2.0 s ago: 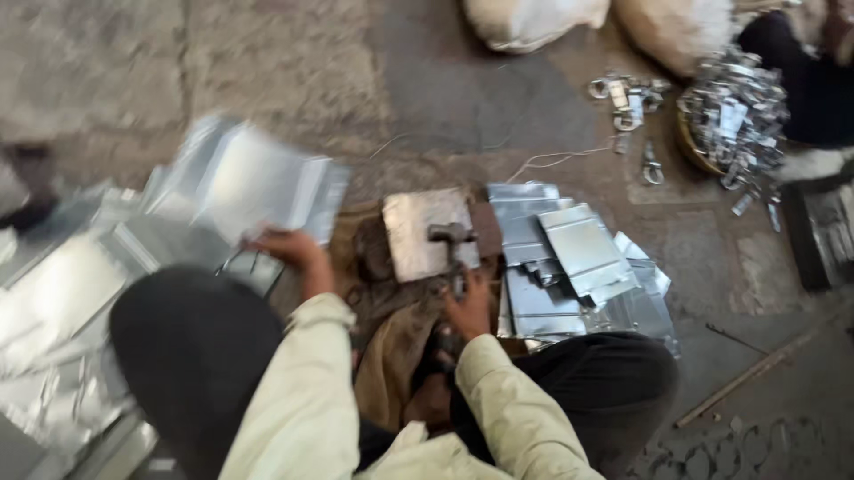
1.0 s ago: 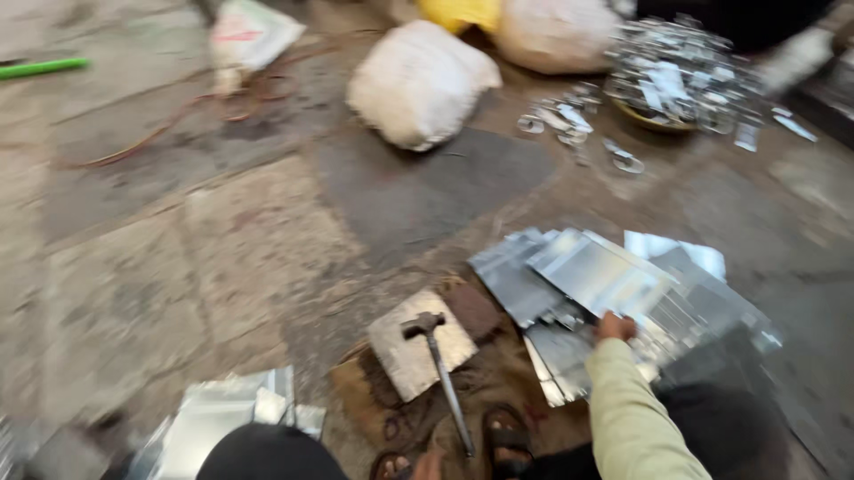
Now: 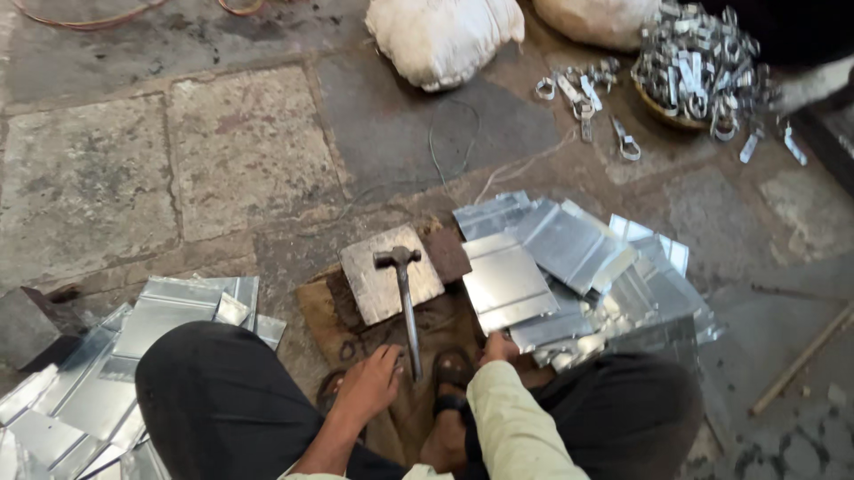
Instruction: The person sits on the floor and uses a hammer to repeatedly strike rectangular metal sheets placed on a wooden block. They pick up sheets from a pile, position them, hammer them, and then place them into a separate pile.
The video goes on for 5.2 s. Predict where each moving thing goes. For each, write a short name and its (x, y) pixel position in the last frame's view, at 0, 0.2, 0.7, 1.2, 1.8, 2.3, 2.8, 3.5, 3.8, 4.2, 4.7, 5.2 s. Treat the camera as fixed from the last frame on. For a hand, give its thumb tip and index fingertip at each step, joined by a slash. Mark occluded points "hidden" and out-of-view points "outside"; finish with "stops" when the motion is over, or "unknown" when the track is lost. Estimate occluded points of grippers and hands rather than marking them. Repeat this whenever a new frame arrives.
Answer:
ball-peen hammer: (403, 287) (403, 287) (403, 287) (403, 287) (403, 287) (403, 287) (403, 287) (424, 325) (401, 289) (401, 275) (399, 293) (416, 281)
ribbed metal sheet: (507, 281) (500, 274) (512, 288) (510, 283) (504, 281) (495, 269) (426, 276) (383, 275) (337, 262) stops
left hand: (399, 372)/(397, 351) (397, 373)/(394, 352) (384, 337)/(385, 317) (387, 344)/(384, 324) (391, 336)/(388, 317) (393, 335)/(389, 317) (381, 299)/(392, 285) (346, 286)/(335, 272) (291, 248)/(283, 234) (280, 250)/(273, 237) (285, 250)/(276, 244) (287, 248)/(278, 242)
right hand: (493, 323)/(500, 327) (500, 314)/(518, 322) (517, 314)/(527, 321) (540, 301)/(564, 312) (542, 305)/(546, 311) (514, 276)/(525, 277) (400, 285)/(402, 270) (435, 333)/(442, 317) (403, 347)/(408, 339) (414, 322)/(416, 326) (422, 338)/(429, 331) (438, 336)/(443, 336)

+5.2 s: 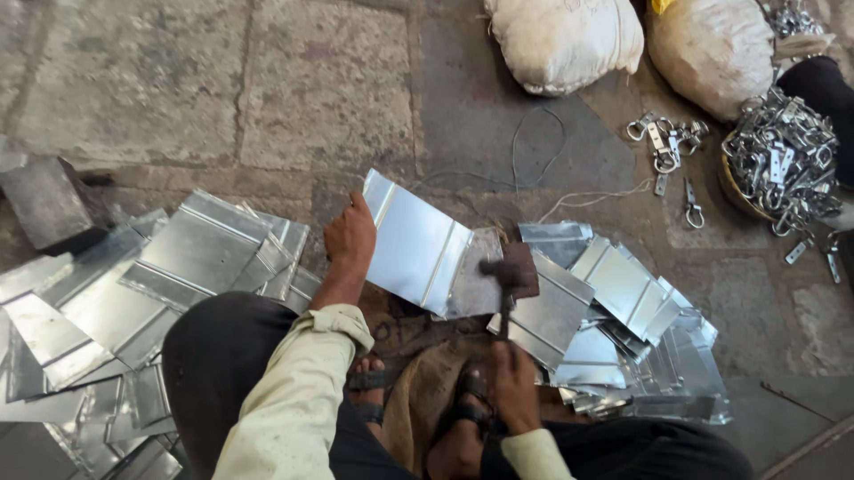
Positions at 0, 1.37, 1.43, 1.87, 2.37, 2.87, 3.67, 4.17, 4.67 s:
ball-peen hammer: (507, 293) (594, 243) (724, 280) (501, 278) (488, 280) (668, 342) (494, 260) (522, 245) (513, 268)
ribbed metal sheet: (414, 245) (415, 237) (416, 247) (417, 259) (414, 253) (413, 258) (409, 259) (415, 264) (417, 266)
left hand: (362, 209)/(353, 200) (363, 212)/(356, 201) (363, 212)/(355, 201) (365, 214)/(359, 205) (361, 222)/(355, 214) (361, 226)/(354, 215) (362, 224)/(355, 216) (361, 229)/(353, 220) (366, 237)/(357, 230)
right hand: (502, 351)/(502, 350) (549, 324)/(558, 313) (627, 350)/(613, 327) (504, 326)/(496, 331) (495, 336)/(502, 327) (575, 329)/(564, 310) (502, 300)/(498, 313) (520, 283)/(507, 305) (502, 308)/(497, 318)

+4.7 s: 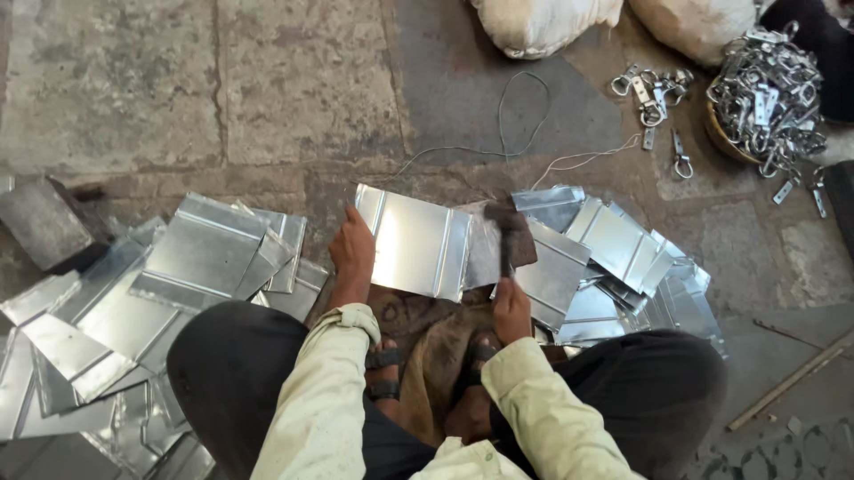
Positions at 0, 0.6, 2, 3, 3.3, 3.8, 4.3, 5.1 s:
ball-peen hammer: (506, 237) (486, 224) (487, 216) (560, 212) (514, 182) (524, 175) (531, 201) (558, 177)
ribbed metal sheet: (411, 243) (412, 258) (412, 226) (405, 236) (403, 232) (406, 228) stops
left hand: (357, 219)/(347, 213) (358, 241)/(353, 242) (360, 223)/(351, 227) (352, 238)/(339, 227) (351, 236)/(339, 228) (353, 229)/(341, 222) (358, 228)/(345, 219) (352, 232)/(342, 222)
right hand: (499, 277)/(494, 288) (489, 246)/(484, 266) (487, 253)/(492, 252) (532, 254)/(522, 262) (514, 234)/(506, 255) (512, 224)/(501, 241) (515, 246)/(507, 257) (549, 255)/(534, 272)

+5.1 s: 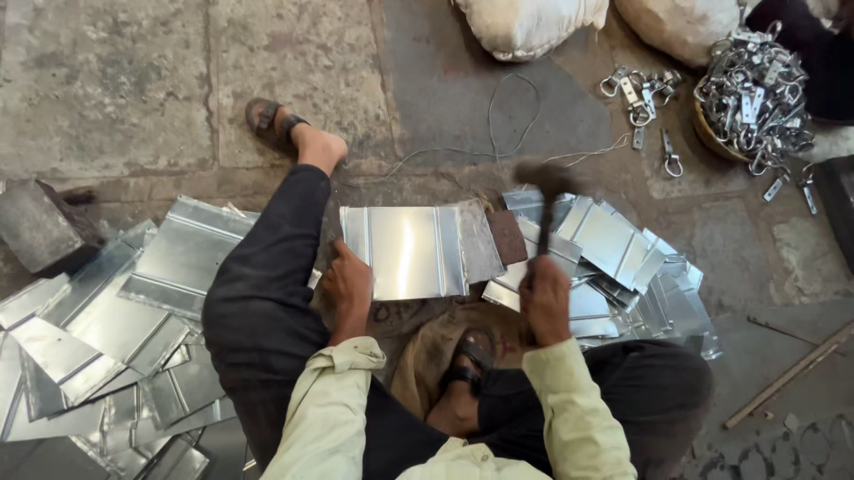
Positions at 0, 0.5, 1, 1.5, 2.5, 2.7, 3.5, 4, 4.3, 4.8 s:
ball-peen hammer: (547, 203) (528, 220) (544, 228) (500, 239) (478, 272) (535, 254) (497, 258) (521, 268) (540, 261) (544, 257)
ribbed metal sheet: (404, 252) (404, 256) (402, 257) (396, 249) (394, 248) (398, 253) (408, 250) (410, 254) (450, 249) (471, 249)
left hand: (351, 264)/(341, 254) (352, 266)/(341, 255) (350, 266)/(336, 253) (347, 262)/(334, 254) (348, 261)/(332, 247) (350, 263)/(336, 253) (357, 257)/(341, 244) (360, 259)/(353, 257) (431, 299)/(425, 306) (455, 229)/(410, 197)
right hand: (543, 278)/(530, 296) (534, 280)/(522, 301) (543, 285)/(529, 303) (509, 299)/(503, 314) (494, 310)/(492, 321) (541, 315)/(529, 333) (507, 303)/(508, 320) (533, 297)/(517, 319) (549, 294)/(532, 316) (550, 292)/(532, 313)

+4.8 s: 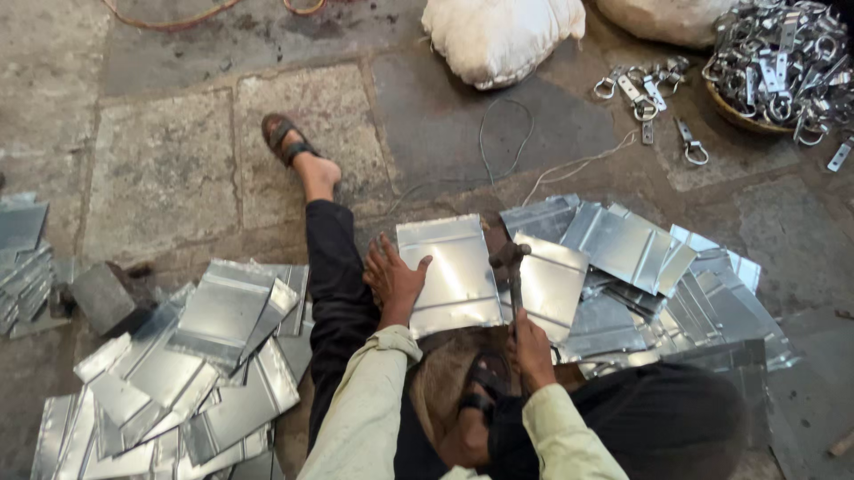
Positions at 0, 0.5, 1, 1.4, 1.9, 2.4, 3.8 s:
ball-peen hammer: (514, 273) (517, 275) (453, 298) (459, 279) (443, 296) (458, 285) (433, 241)
ribbed metal sheet: (448, 275) (413, 265) (364, 281) (358, 279) (362, 275) (363, 285) (367, 289)
left hand: (429, 257)/(381, 234) (396, 252)/(351, 232) (345, 284)/(300, 281) (341, 276)/(298, 276) (346, 276)/(306, 272) (343, 282)/(306, 282) (343, 289)/(309, 290)
right hand: (524, 309)/(510, 333) (525, 311)/(515, 336) (464, 337)/(469, 351) (471, 335)/(474, 356) (454, 334)/(460, 346) (473, 339)/(477, 331) (454, 296)/(460, 313)

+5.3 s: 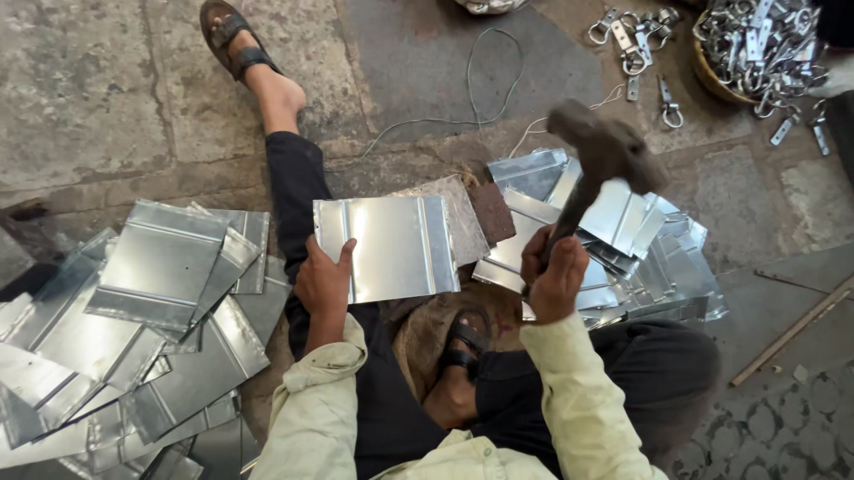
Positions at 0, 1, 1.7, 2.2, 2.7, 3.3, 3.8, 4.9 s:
ball-peen hammer: (590, 173) (471, 220) (505, 194) (483, 215) (464, 234) (465, 239) (556, 224) (707, 219)
ribbed metal sheet: (386, 248) (383, 242) (383, 244) (384, 243) (382, 237) (377, 236) (373, 221) (368, 219)
left hand: (355, 243)/(313, 241) (353, 236)/(310, 236) (352, 239)/(308, 236) (355, 237)/(313, 235) (351, 231)/(312, 231) (347, 230)/(304, 231) (343, 218)/(303, 221) (337, 218)/(297, 222)
right hand: (569, 250)/(538, 257) (481, 263)/(480, 270) (515, 252)/(506, 272) (503, 258)/(499, 272) (485, 277)/(484, 281) (487, 281)/(484, 287) (518, 270)/(515, 260) (615, 283)/(580, 270)

